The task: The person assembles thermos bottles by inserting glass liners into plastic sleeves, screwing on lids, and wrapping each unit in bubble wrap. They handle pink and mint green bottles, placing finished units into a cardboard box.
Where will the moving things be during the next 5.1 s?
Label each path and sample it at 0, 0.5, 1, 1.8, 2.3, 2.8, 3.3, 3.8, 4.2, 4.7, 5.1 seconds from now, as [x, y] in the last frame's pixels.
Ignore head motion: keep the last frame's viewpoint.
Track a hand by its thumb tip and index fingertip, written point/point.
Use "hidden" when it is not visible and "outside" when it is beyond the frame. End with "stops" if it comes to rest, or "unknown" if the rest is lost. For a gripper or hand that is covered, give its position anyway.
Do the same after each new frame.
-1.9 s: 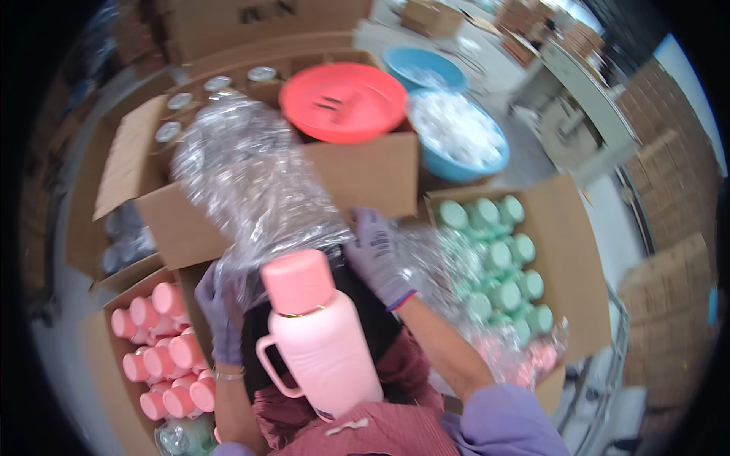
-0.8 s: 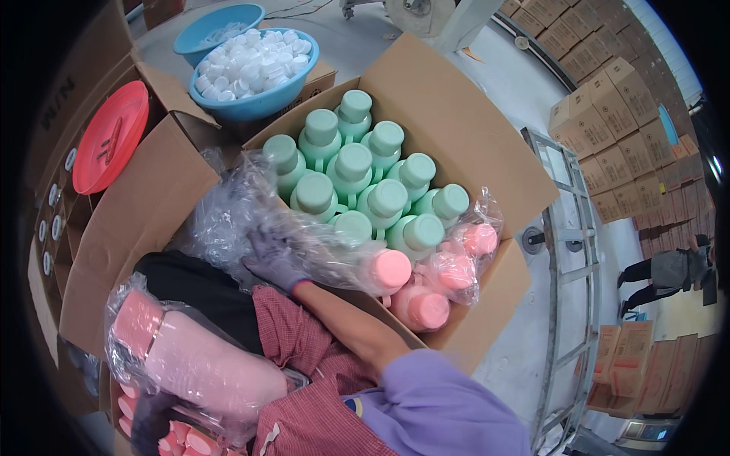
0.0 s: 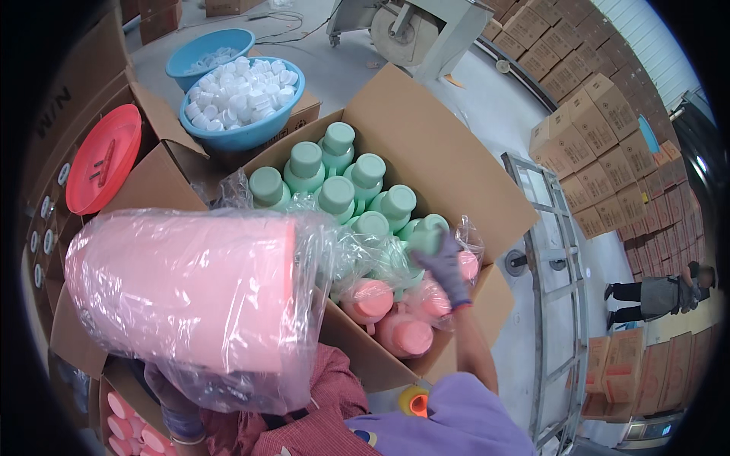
pink thermos: [185, 291] [264, 239] [364, 254] [400, 244] [400, 244] [404, 249] [406, 249] [416, 245] [415, 265] [292, 331] [292, 331]
clear plastic bag: [205, 306] [276, 261] [366, 263] [394, 242] [394, 242] [403, 246] [405, 246] [419, 243] [414, 260] [291, 326] [291, 326]
mint green thermos shell: [406, 258] [394, 272] [494, 208] [136, 335] [181, 418] [189, 380] [190, 383] [178, 405] [187, 382] [170, 394] [164, 388]
mint green cup cap: [424, 242] [397, 253] [584, 250] [260, 432] [289, 181] stops
mint green screw base with black center: hidden hidden hidden [76, 278] [122, 413] [130, 350] [132, 351] [117, 394] [125, 355] [132, 354] [138, 346]
left hand: [147, 367]/[160, 338] [223, 308]/[227, 274] [337, 284]/[346, 284] [86, 320]/[88, 296] [107, 440]/[135, 449] [114, 366]/[129, 350] [118, 368]/[124, 350] [124, 405]/[122, 406] [102, 372]/[121, 378] [109, 353]/[131, 321] [106, 392]/[108, 365]
right hand: [415, 253]/[436, 224] [419, 241]/[395, 241] [609, 284]/[592, 231] [273, 446]/[223, 416] [264, 194]/[292, 152] [397, 210]/[411, 186] [416, 248]/[446, 232] [417, 265]/[415, 267] [393, 287]/[388, 282] [140, 380]/[122, 370] [158, 310]/[151, 306]

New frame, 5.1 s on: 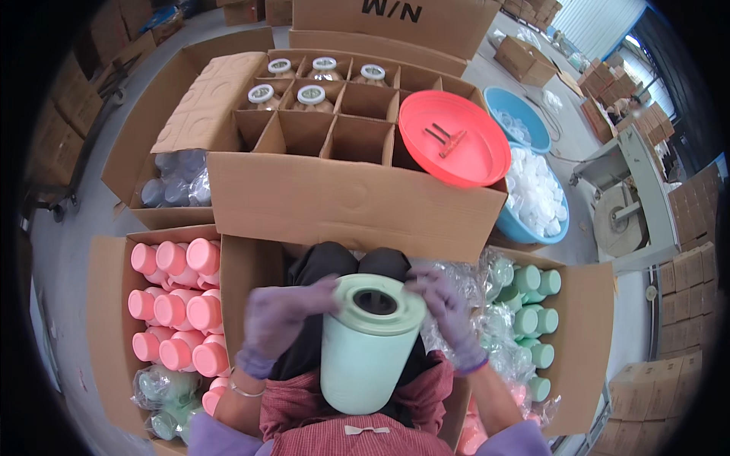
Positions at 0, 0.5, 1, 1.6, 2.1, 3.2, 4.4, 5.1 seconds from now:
mint green screw base with black center: [374, 303] [372, 308] [371, 297] [346, 197] [336, 173] [352, 137] [360, 229] [378, 307]
silver glass liner: [311, 100] [311, 100] [311, 100] [311, 100] [311, 100] [323, 205] [348, 314] hidden
left hand: [288, 294]/[326, 284] [312, 296]/[341, 278] [321, 286]/[338, 256] [295, 223]/[338, 211] [306, 181]/[346, 185] [268, 149]/[307, 135] [344, 274]/[344, 218] [338, 311]/[348, 275]
right hand: [419, 300]/[412, 290] [414, 316]/[405, 278] [403, 319]/[391, 266] [339, 248]/[341, 179] [323, 119]/[333, 102] [399, 286]/[390, 228] [369, 230]/[361, 214] [393, 308]/[377, 287]

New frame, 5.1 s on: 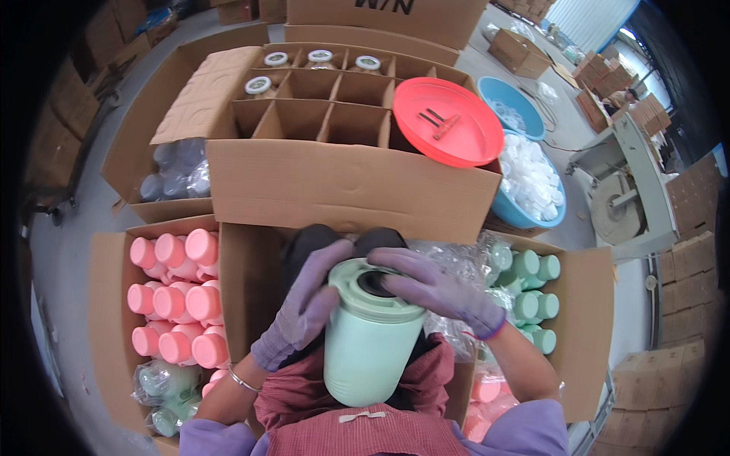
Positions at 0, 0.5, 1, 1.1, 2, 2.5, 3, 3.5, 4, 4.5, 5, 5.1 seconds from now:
mint green thermos shell: [370, 342] [415, 370] [411, 355] [410, 350] [360, 351] [361, 372] [366, 402] [355, 418] [323, 357] [285, 279] [307, 272] [309, 270]
mint green screw base with black center: [376, 286] [476, 363] [478, 335] [454, 310] [377, 288] [377, 341] [386, 383] [373, 421] [321, 324] hidden hidden hidden
white plastic stopper: hidden hidden hidden hidden hidden hidden hidden hidden hidden [541, 202] [417, 274] [422, 273]
left hand: [337, 289]/[346, 254] [384, 399]/[388, 371] [370, 321]/[381, 317] [361, 323]/[372, 323] [354, 301]/[351, 286] [372, 286]/[400, 280] [343, 343]/[351, 335] [333, 445]/[333, 367] [288, 373]/[291, 357] [251, 309]/[256, 306] [256, 303]/[285, 302] [259, 306]/[287, 303]
right hand: [392, 286]/[375, 266] [466, 348]/[464, 337] [488, 305]/[470, 282] [486, 309]/[460, 283] [385, 301]/[391, 262] [394, 402]/[375, 365] [393, 441]/[345, 413] outside/[323, 441] [401, 301]/[393, 274] [531, 204]/[541, 198] [397, 293]/[419, 245] [390, 285]/[419, 236]

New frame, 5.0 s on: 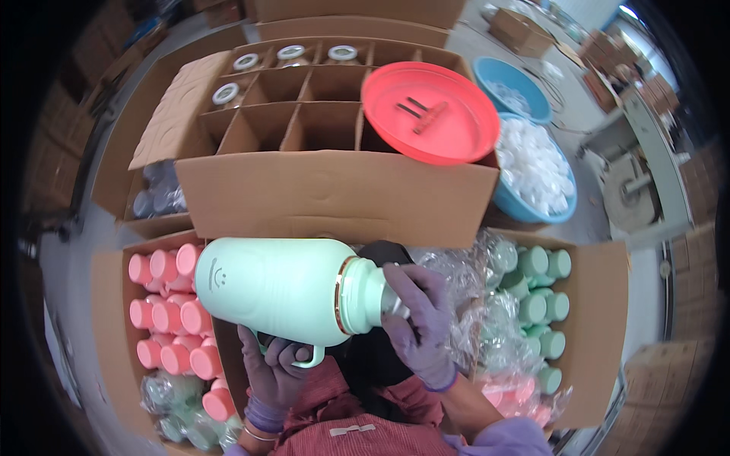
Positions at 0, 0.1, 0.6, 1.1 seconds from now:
white plastic stopper: [395, 299] [398, 301] [383, 295] [406, 286]
left hand: [235, 325]/[262, 324] [238, 328]/[263, 327] [246, 323]/[267, 319] [247, 331]/[282, 320]
right hand: [375, 318]/[395, 267] [363, 313]/[391, 260] [410, 304]/[432, 268] [515, 276]/[531, 276]

